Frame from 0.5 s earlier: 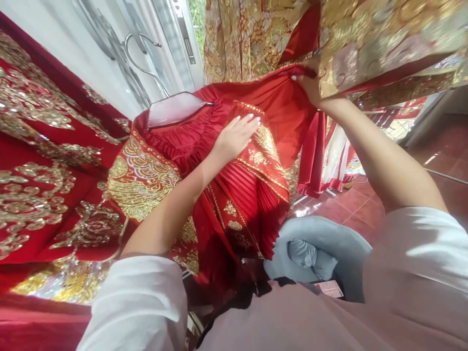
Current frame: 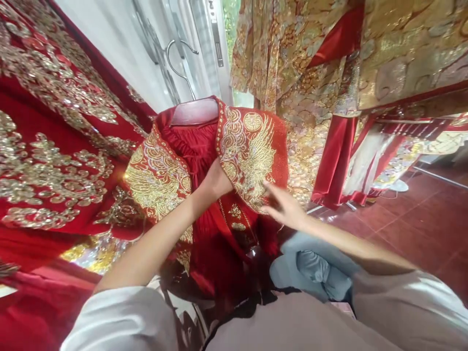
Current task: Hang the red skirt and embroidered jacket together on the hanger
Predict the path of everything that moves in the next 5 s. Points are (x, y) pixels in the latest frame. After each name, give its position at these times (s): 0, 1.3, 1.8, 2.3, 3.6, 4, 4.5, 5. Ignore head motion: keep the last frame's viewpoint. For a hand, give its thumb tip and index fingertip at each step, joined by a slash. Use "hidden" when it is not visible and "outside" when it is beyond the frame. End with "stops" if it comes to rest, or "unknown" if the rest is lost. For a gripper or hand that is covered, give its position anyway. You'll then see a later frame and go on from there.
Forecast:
red jacket with gold embroidery: (219, 171) (212, 178) (213, 172) (214, 162) (217, 173) (220, 170) (217, 169) (214, 168)
right hand: (267, 207)/(264, 184) (290, 196)/(294, 206) (233, 98)/(250, 112) (243, 83)/(265, 103) (235, 223)/(235, 225) (260, 230)/(258, 228) (238, 240)/(238, 234) (257, 236)/(257, 233)

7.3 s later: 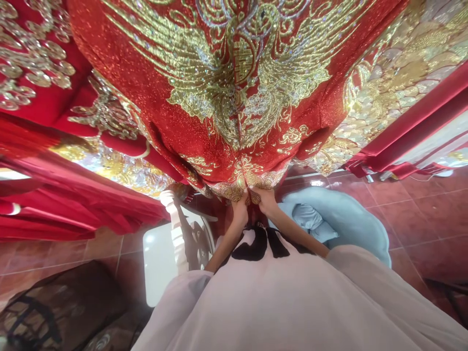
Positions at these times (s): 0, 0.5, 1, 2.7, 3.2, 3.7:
red jacket with gold embroidery: (240, 88) (240, 93) (243, 80) (254, 85) (245, 84) (243, 88)
left hand: (248, 188)/(241, 183) (248, 190)/(245, 190) (248, 190)/(242, 186) (91, 19)/outside unknown
right hand: (248, 187)/(255, 182) (252, 189)/(253, 193) (246, 189)/(249, 194) outside outside/(371, 0) outside

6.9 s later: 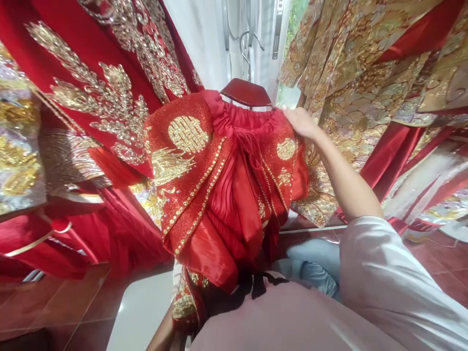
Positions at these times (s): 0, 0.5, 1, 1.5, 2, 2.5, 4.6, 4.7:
red pleated skirt: (234, 185) (245, 174) (245, 170) (243, 175) (250, 177) (252, 182) (243, 177) (247, 178)
right hand: (282, 107)/(291, 125) (293, 99)/(304, 116) (248, 155)/(250, 159) (247, 163)/(249, 170) (251, 249)/(256, 250) (255, 161)/(244, 149) (313, 115)/(318, 116) (323, 115)/(327, 110)

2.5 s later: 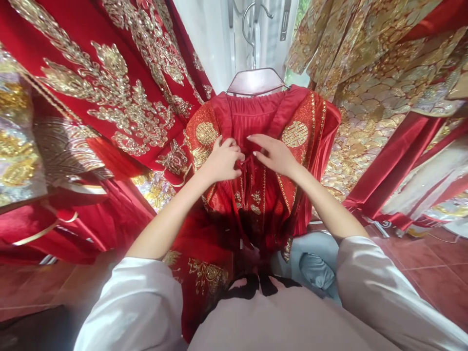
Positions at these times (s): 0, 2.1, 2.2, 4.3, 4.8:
red pleated skirt: (256, 175) (248, 173) (253, 174) (243, 206) (248, 218)
left hand: (240, 170)/(242, 166) (189, 113)/(182, 113) (175, 110)/(170, 106) (207, 162)/(203, 166) (205, 181)/(200, 178)
right hand: (260, 153)/(248, 140) (323, 103)/(329, 105) (334, 103)/(339, 97) unknown

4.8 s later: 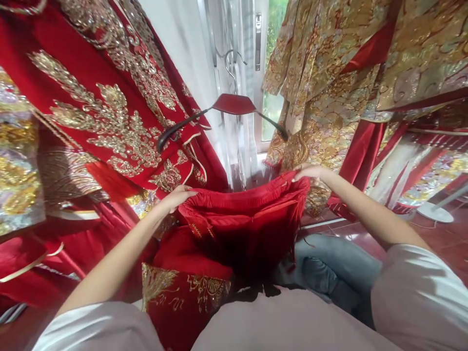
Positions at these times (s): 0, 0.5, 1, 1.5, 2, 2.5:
red pleated skirt: (245, 224) (240, 209) (246, 200) (244, 187) (253, 192) (254, 184)
left hand: (201, 194)/(196, 192) (176, 176)/(178, 174) (185, 163)/(185, 167) (163, 83)/(164, 76) (264, 123)/(256, 122) (281, 107)/(267, 114)

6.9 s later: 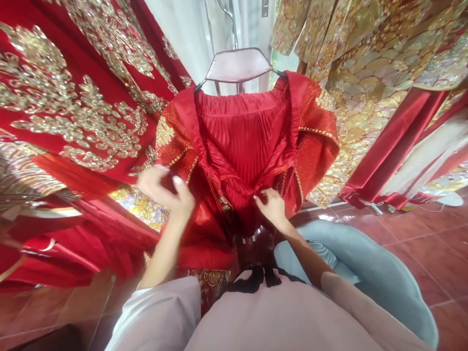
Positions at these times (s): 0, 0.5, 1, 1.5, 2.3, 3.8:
left hand: (180, 179)/(176, 171) (249, 216)/(251, 219) (250, 214)/(249, 221) (248, 214)/(247, 219) (251, 215)/(248, 221) (258, 184)/(255, 192)
right hand: (259, 195)/(261, 196) (245, 213)/(249, 218) (251, 193)/(249, 197) (249, 166)/(246, 172) (253, 189)/(252, 193) (265, 178)/(260, 177)

